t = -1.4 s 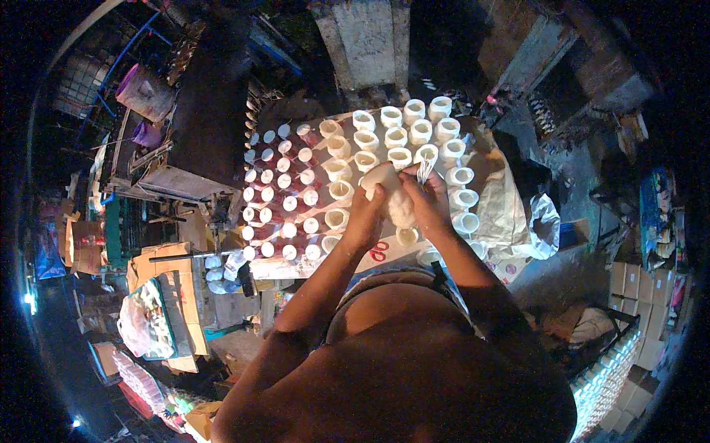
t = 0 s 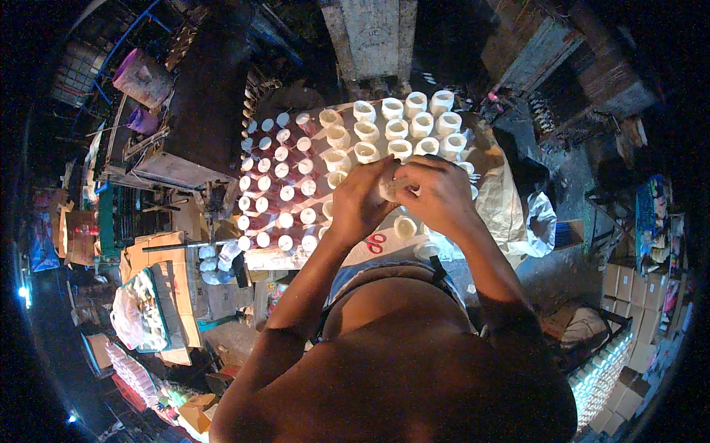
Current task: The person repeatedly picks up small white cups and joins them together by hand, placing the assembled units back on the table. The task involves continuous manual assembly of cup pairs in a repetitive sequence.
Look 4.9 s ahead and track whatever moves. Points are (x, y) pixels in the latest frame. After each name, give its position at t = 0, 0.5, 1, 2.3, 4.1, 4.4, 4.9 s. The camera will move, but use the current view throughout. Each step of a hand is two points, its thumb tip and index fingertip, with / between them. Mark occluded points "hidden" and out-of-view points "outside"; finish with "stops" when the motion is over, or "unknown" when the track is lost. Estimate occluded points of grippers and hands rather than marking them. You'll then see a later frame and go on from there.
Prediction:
white cup-shaped mold: (387, 186) (387, 185) (379, 177) (376, 174) (406, 177) (401, 197) (402, 197)
bundle of white wicks: (412, 189) (419, 184) (432, 155) hidden hidden hidden hidden
left hand: (398, 198)/(392, 158) (400, 205)/(388, 153) (391, 188)/(370, 165) (349, 166)/(357, 163) (375, 191)/(365, 177) (355, 189)/(346, 177) (354, 197)/(350, 189)
right hand: (402, 188)/(401, 178) (407, 186)/(406, 175) (418, 160)/(418, 152) (383, 186)/(386, 173) (407, 185)/(414, 173) (405, 198)/(406, 191) (412, 167)/(413, 169)

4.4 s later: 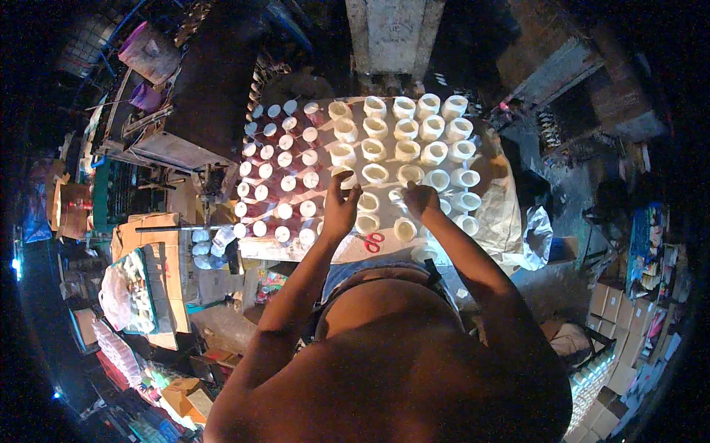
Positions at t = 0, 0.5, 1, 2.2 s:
white cup-shaped mold: (410, 175) (408, 175) (392, 189) (415, 222)
left hand: (359, 188)/(351, 174) (356, 195)/(353, 187) (374, 167)/(389, 168) (416, 201)/(416, 197)
right hand: (407, 199)/(408, 192) (416, 169)/(417, 171) (403, 210)/(408, 196) (426, 199)/(429, 199)

